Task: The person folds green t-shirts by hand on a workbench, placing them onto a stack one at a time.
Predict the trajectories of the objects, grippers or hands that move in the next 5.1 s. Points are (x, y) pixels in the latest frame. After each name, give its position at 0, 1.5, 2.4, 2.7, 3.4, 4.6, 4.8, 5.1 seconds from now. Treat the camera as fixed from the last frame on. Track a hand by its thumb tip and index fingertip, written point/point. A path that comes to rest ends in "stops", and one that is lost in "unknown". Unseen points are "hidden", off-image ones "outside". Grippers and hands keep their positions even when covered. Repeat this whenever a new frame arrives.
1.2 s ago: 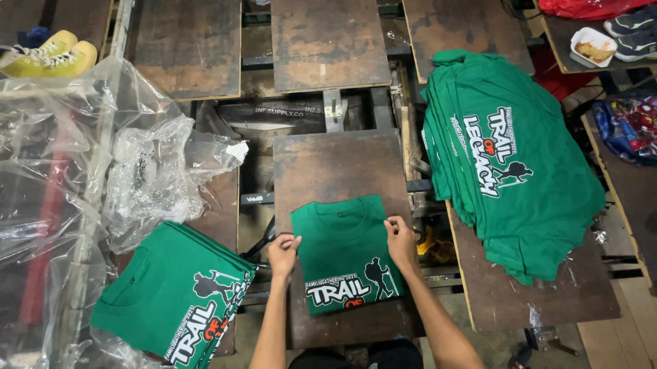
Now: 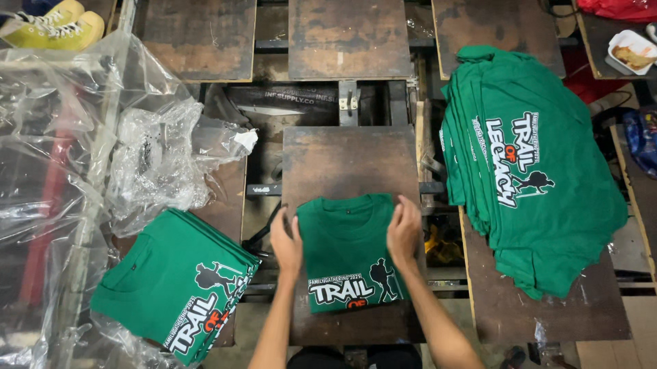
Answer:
left hand: (293, 218)/(285, 208) (344, 300)/(332, 272) (351, 236)/(332, 212) (351, 225)/(335, 203) (349, 222)/(334, 199) (305, 208)/(299, 205) (306, 211)/(293, 204) (316, 226)/(297, 222)
right hand: (400, 207)/(398, 199) (380, 288)/(395, 263) (357, 234)/(372, 208) (359, 219)/(371, 197) (355, 217)/(369, 192) (389, 197)/(391, 194) (395, 200)/(397, 194) (385, 214)/(396, 208)

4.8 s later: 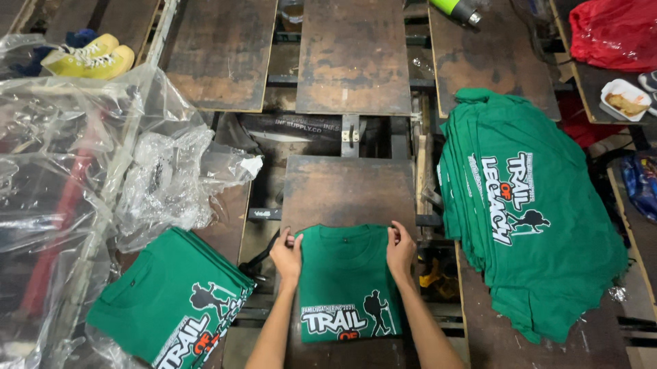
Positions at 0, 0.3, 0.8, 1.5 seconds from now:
left hand: (303, 234)/(291, 227) (312, 250)/(294, 246) (317, 251)/(292, 238) (313, 253)/(303, 249)
right hand: (390, 228)/(393, 222) (379, 241)/(391, 236) (364, 238)/(371, 216) (371, 249)/(384, 244)

